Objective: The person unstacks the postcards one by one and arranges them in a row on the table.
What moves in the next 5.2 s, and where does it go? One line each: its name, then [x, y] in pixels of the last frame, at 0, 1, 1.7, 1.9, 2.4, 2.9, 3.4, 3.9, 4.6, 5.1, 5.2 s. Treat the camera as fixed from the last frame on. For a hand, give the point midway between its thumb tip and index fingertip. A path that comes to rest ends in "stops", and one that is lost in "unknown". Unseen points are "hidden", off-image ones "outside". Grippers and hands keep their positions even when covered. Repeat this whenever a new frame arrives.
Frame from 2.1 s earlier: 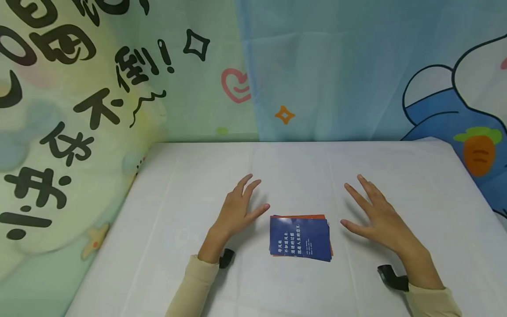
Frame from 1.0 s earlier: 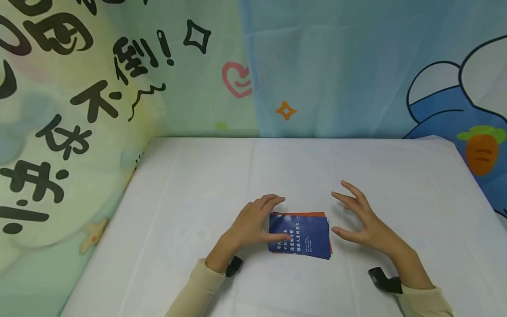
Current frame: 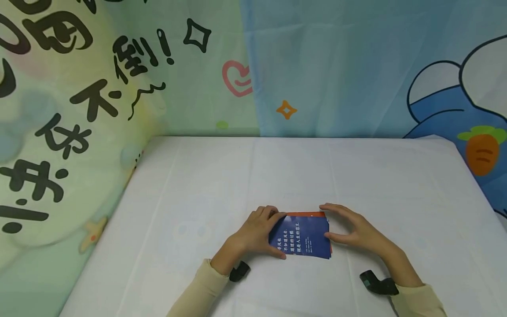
blue postcard with small white text: [300, 236] [299, 237] [299, 236] [298, 234] [296, 225] [289, 218] [282, 211] [283, 212] [285, 214] [281, 206] [278, 204]
left hand: [295, 232] [294, 232] [293, 232] [293, 231] [291, 225] [285, 220] [278, 212] [278, 213] [281, 214] [274, 205] [272, 201]
right hand: [330, 219] [330, 225] [330, 225] [331, 226] [331, 226] [330, 226] [331, 226] [332, 221] [321, 217] [316, 211] [313, 209]

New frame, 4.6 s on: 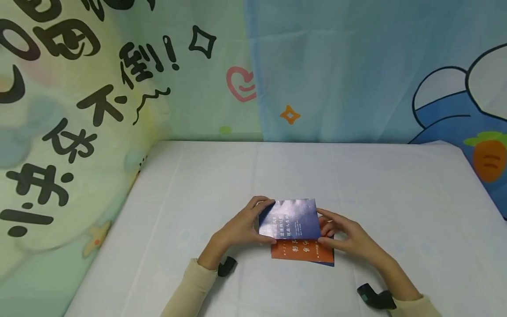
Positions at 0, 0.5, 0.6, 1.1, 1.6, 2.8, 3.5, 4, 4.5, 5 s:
blue postcard with small white text: [289, 219] [285, 212] [282, 209] [278, 201] [271, 196] [255, 183] [242, 179] [236, 178] [231, 180] [226, 181]
left hand: [285, 219] [278, 210] [275, 206] [271, 201] [264, 195] [247, 185] [235, 181] [228, 181] [224, 181] [220, 182]
right hand: [326, 223] [320, 217] [318, 215] [313, 206] [305, 201] [287, 186] [274, 181] [268, 180] [263, 181] [257, 182]

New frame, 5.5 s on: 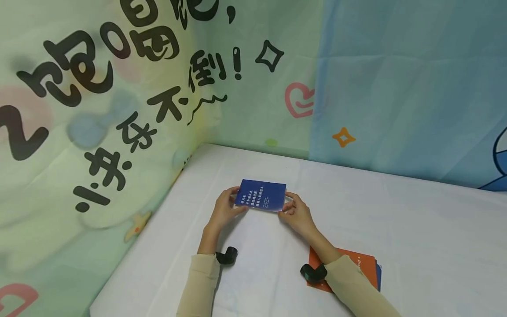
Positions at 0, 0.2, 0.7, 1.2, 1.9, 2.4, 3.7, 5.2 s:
left hand: [254, 196] [252, 197] [252, 197] [250, 197] [250, 198] [250, 191] [274, 199] [303, 218]
right hand: [292, 202] [290, 202] [288, 204] [289, 203] [290, 205] [290, 211] [300, 212] [326, 216]

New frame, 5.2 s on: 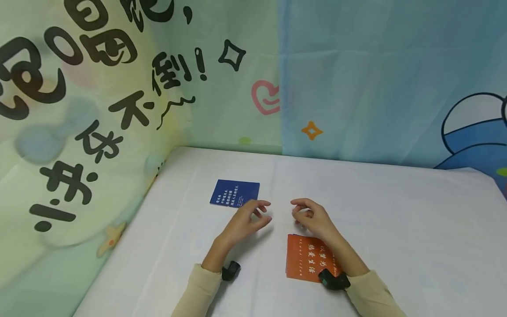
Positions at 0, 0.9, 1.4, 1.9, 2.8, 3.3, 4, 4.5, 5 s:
left hand: [280, 210] [289, 222] [294, 226] [296, 237] [300, 257] stops
right hand: [301, 205] [322, 213] [335, 220] [349, 227] [354, 245] [354, 247] [354, 248] stops

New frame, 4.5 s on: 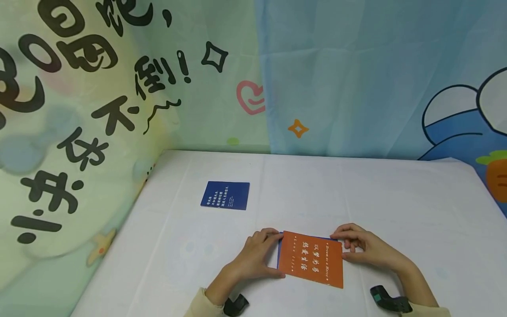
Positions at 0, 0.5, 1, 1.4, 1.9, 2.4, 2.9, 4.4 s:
orange postcard with white text: [311, 259] [311, 258] [310, 257] [310, 256] [309, 252] [309, 249] [307, 242] [294, 218]
left hand: [293, 250] [293, 250] [294, 249] [293, 248] [293, 246] [293, 242] [291, 237] [279, 220]
right hand: [342, 243] [343, 245] [343, 242] [343, 242] [343, 239] [342, 235] [342, 228] [329, 205]

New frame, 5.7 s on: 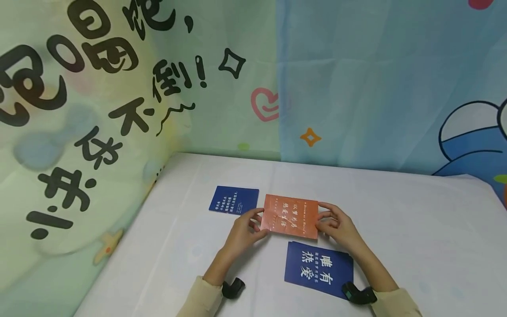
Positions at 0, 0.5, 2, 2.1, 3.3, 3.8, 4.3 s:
orange postcard with white text: [290, 217] [287, 211] [281, 207] stops
right hand: [325, 210] [321, 206] [313, 204] [313, 204] [313, 205] [315, 207] [323, 209]

